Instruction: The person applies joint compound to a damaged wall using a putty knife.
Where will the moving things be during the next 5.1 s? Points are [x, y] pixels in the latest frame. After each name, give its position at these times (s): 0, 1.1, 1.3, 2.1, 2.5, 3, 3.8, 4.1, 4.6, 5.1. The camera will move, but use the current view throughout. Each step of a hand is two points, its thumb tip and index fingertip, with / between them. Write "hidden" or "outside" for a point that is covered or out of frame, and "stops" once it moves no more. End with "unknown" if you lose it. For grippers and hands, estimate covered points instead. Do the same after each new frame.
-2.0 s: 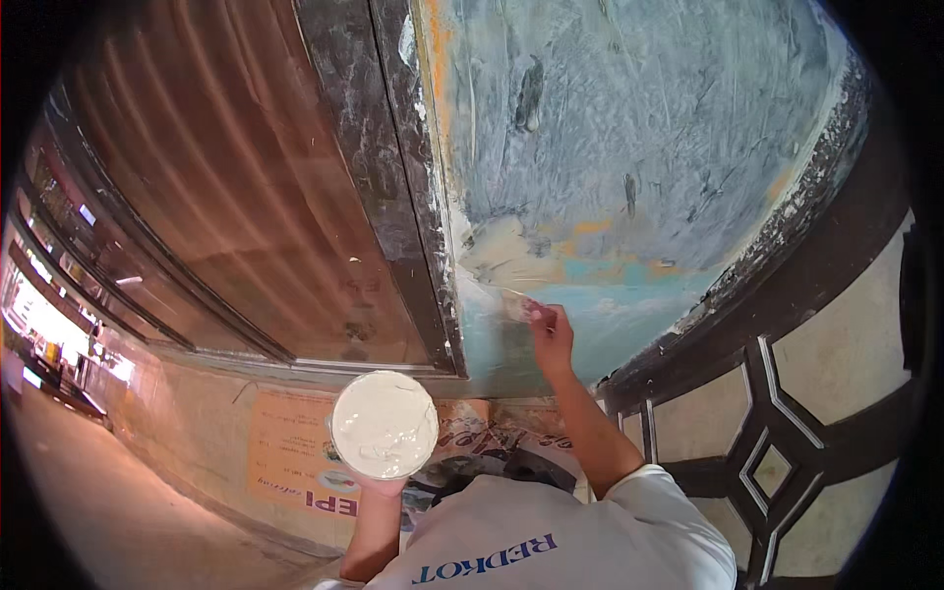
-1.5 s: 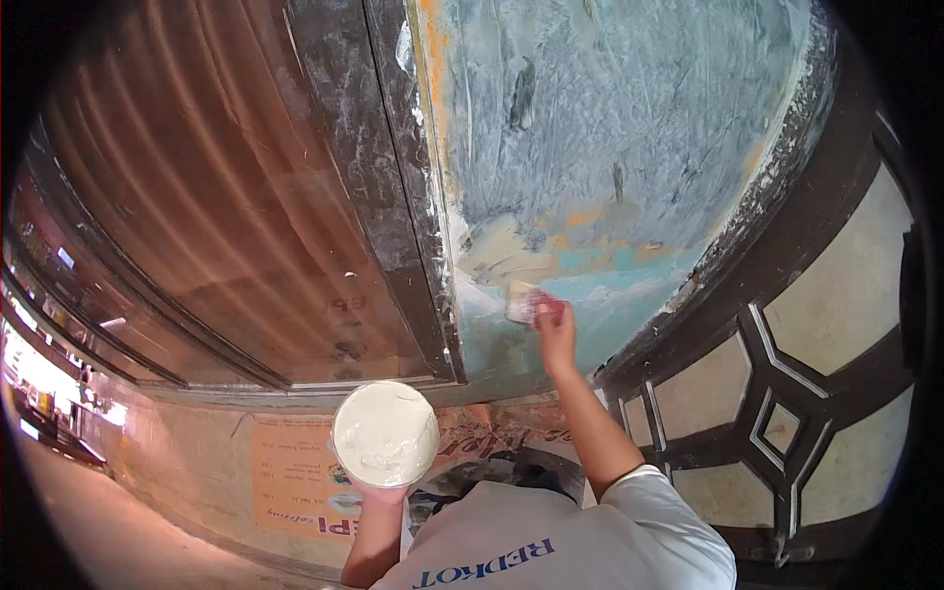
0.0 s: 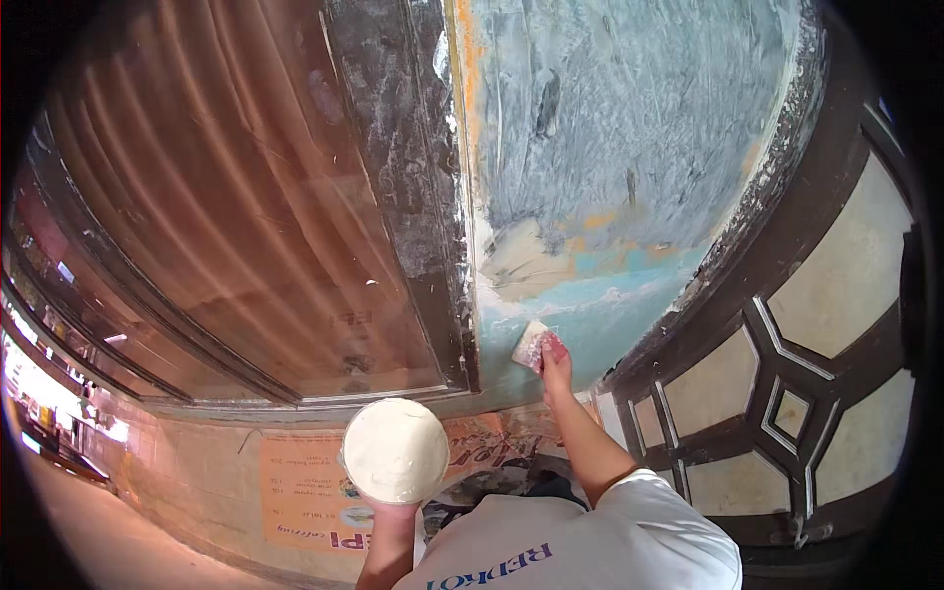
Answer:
round tub of white joint compound: [395, 451] [396, 450] [396, 449] [398, 452] [395, 453] [395, 453] [390, 454] [388, 454] [390, 454] [416, 454]
red-handled putty knife: [535, 347] [556, 338] [531, 304] [555, 293] [511, 288] [513, 287] [581, 253] [557, 237] [590, 264] [616, 281]
right hand: [544, 335]/[544, 331] [566, 328]/[567, 321] [543, 301]/[544, 297] [559, 286]/[564, 283] [527, 285]/[539, 274] [526, 284]/[537, 277] [592, 253]/[593, 250] [555, 243]/[565, 241] [590, 264]/[596, 259] [622, 281]/[621, 278]

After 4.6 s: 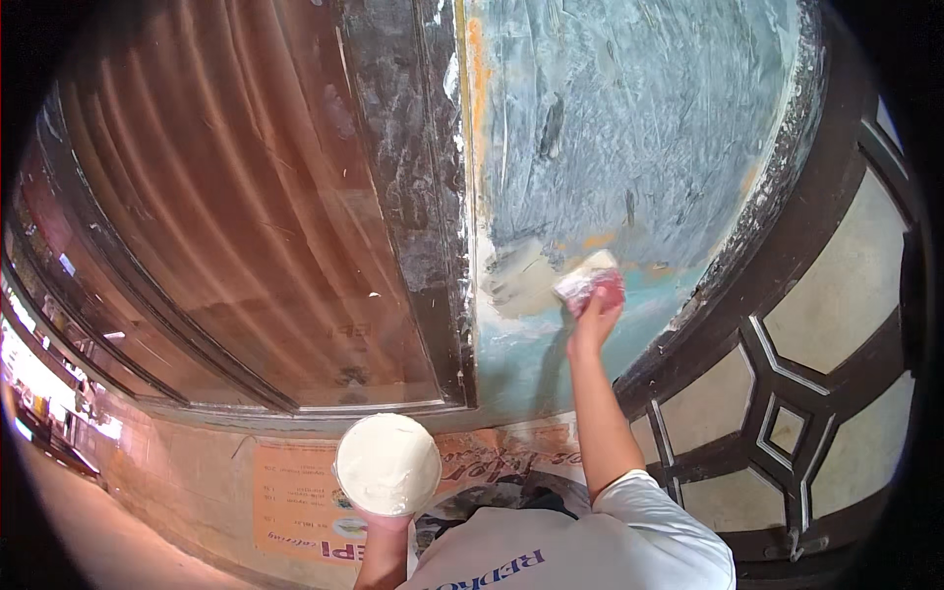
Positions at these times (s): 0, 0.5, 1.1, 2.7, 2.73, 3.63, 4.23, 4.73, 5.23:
round tub of white joint compound: [386, 465] [413, 465] [448, 465] [421, 457] [418, 457] [388, 449] [389, 456] [397, 463] [428, 468]
red-handled putty knife: [590, 283] [615, 301] [606, 320] [592, 319] [596, 322] [516, 321] [509, 319] [508, 324] [573, 344]
right hand: [590, 284]/[596, 279] [621, 301]/[620, 298] [616, 319]/[614, 314] [588, 319]/[589, 314] [590, 322]/[591, 317] [537, 322]/[546, 308] [515, 322]/[527, 308] [516, 324]/[525, 313] [576, 343]/[579, 335]

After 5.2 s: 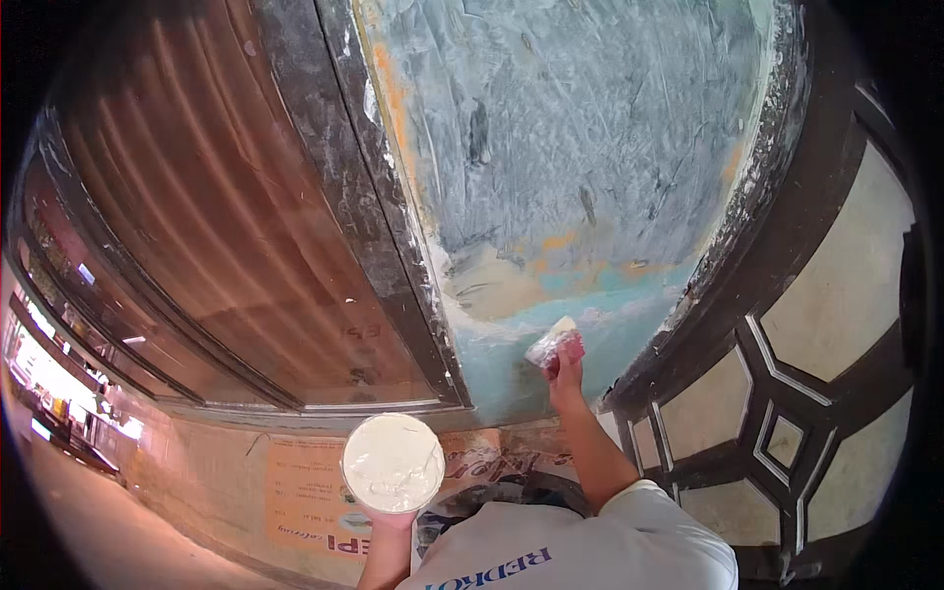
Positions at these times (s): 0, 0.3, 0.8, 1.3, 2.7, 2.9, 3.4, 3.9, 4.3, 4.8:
round tub of white joint compound: [392, 463] [432, 446] [487, 441] [510, 443] [490, 457] [486, 455] [490, 447] [497, 424] [463, 428] [419, 429]
red-handled putty knife: [556, 345] [532, 350] [570, 368] [563, 385] [590, 348] [585, 344] [575, 325] [551, 348] [545, 338] [470, 382]
left hand: [344, 465]/[376, 430] [383, 446]/[416, 411] [430, 445]/[466, 407] [455, 452]/[491, 411] [447, 459]/[473, 423] [445, 457]/[469, 423] [447, 451]/[476, 414] [444, 430]/[475, 391] [414, 435]/[447, 394] [377, 429]/[402, 393]
right hand: [559, 344]/[564, 336] [540, 339]/[538, 324] [568, 358]/[563, 347] [554, 372]/[549, 362] [599, 342]/[599, 339] [596, 339]/[594, 337] [590, 319]/[584, 314] [565, 373]/[562, 356] [551, 345]/[554, 324] [463, 370]/[448, 334]

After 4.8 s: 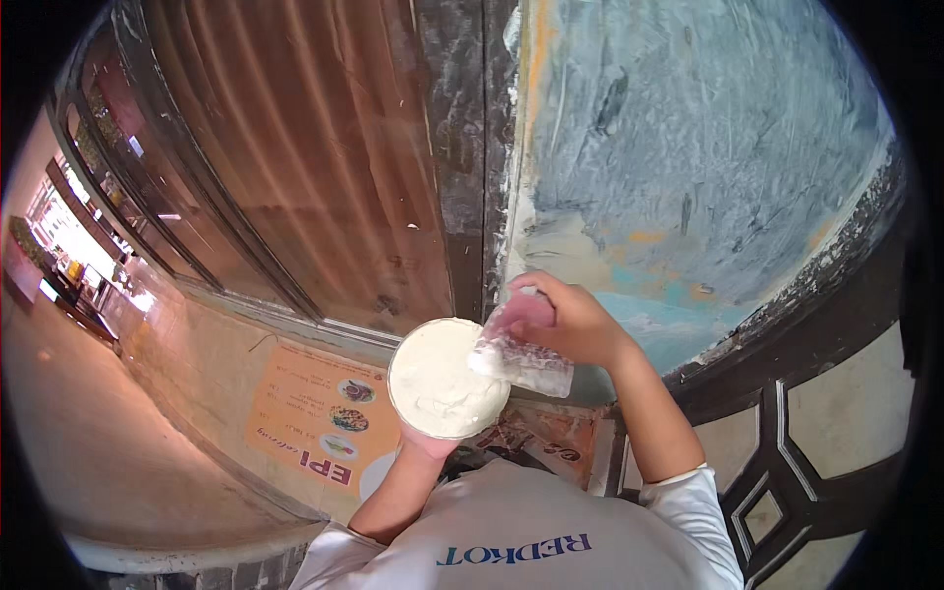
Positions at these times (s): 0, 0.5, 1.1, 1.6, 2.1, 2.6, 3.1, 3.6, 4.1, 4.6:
round tub of white joint compound: [448, 379] [430, 370] [437, 370] [454, 377] [458, 392] [412, 413] [409, 402] [377, 396] stops
red-handled putty knife: [521, 348] [485, 337] [485, 325] [543, 366] [561, 330] [533, 320] [530, 295] [521, 303] [535, 338] [548, 344]
left hand: [405, 366]/[443, 337] [392, 360]/[426, 336] [404, 354]/[436, 332] [409, 362]/[445, 335] [415, 380]/[454, 355] [367, 407]/[406, 378] [364, 393]/[402, 369] [334, 391]/[371, 366] [329, 383]/[361, 362] [333, 383]/[363, 360]
right hand: [518, 333]/[515, 292] [483, 323]/[479, 287] [494, 322]/[489, 285] [559, 369]/[565, 356] [566, 332]/[572, 330] [542, 317]/[545, 309] [533, 300]/[540, 297] [529, 305]/[535, 296] [543, 336]/[552, 327] [555, 339]/[563, 333]

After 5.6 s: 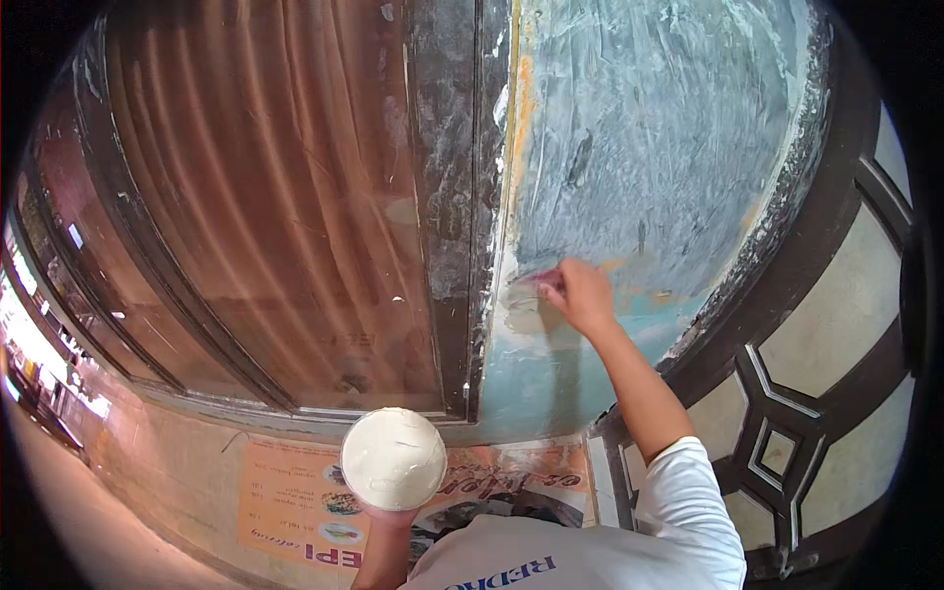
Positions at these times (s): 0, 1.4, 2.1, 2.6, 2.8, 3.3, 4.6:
round tub of white joint compound: [394, 459] [423, 440] [440, 438] [434, 460] [431, 469] [427, 467] [406, 466]
red-handled putty knife: [540, 279] [472, 415] [534, 409] [529, 307] [550, 273] [533, 297] [532, 317]
left hand: [348, 463]/[377, 431] [381, 440]/[416, 413] [396, 437]/[429, 408] unknown
right hand: [547, 293]/[563, 284] [463, 407]/[467, 372] [547, 412]/[556, 392] [547, 309]/[555, 299] [568, 278]/[570, 272] [557, 294]/[553, 286] [557, 308]/[557, 304]

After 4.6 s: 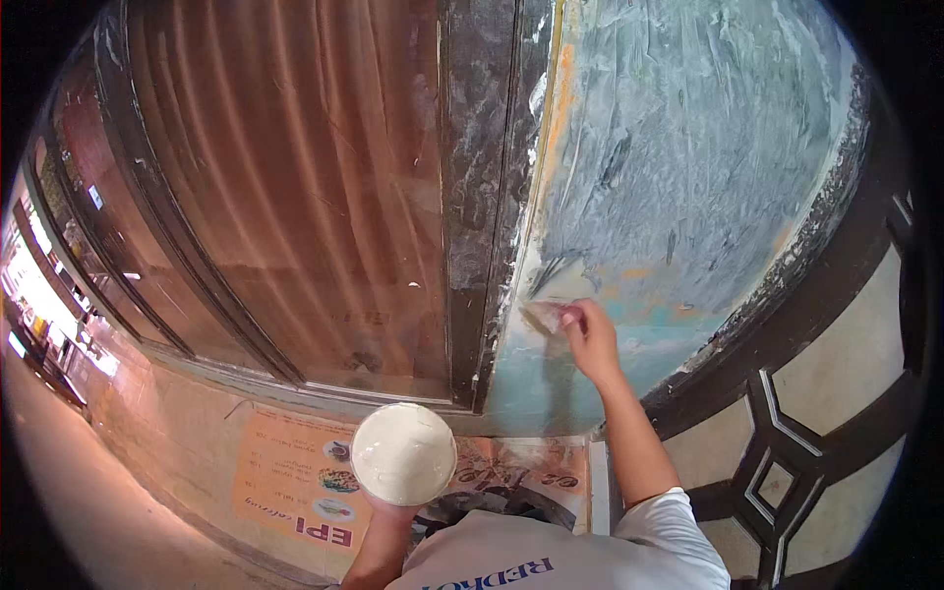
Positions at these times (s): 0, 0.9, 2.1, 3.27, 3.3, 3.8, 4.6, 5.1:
round tub of white joint compound: [404, 454] [406, 455] [424, 461] [455, 474] [458, 472] [508, 455] [456, 464] [440, 450]
red-handled putty knife: [550, 316] [548, 305] [587, 277] [584, 299] [581, 311] [557, 385] [550, 377] [572, 361]
left hand: [356, 454]/[386, 423] [356, 453]/[391, 421] [379, 457]/[409, 427] [409, 478]/[435, 441] [412, 477]/[439, 439] [462, 456]/[494, 422] [409, 461]/[443, 428] [397, 443]/[429, 415]
right hand: [577, 309]/[577, 305] [579, 295]/[583, 289] [605, 286]/[606, 280] [615, 288]/[613, 283] [604, 307]/[603, 302] [567, 388]/[571, 379] [560, 374]/[558, 377] [582, 360]/[577, 360]

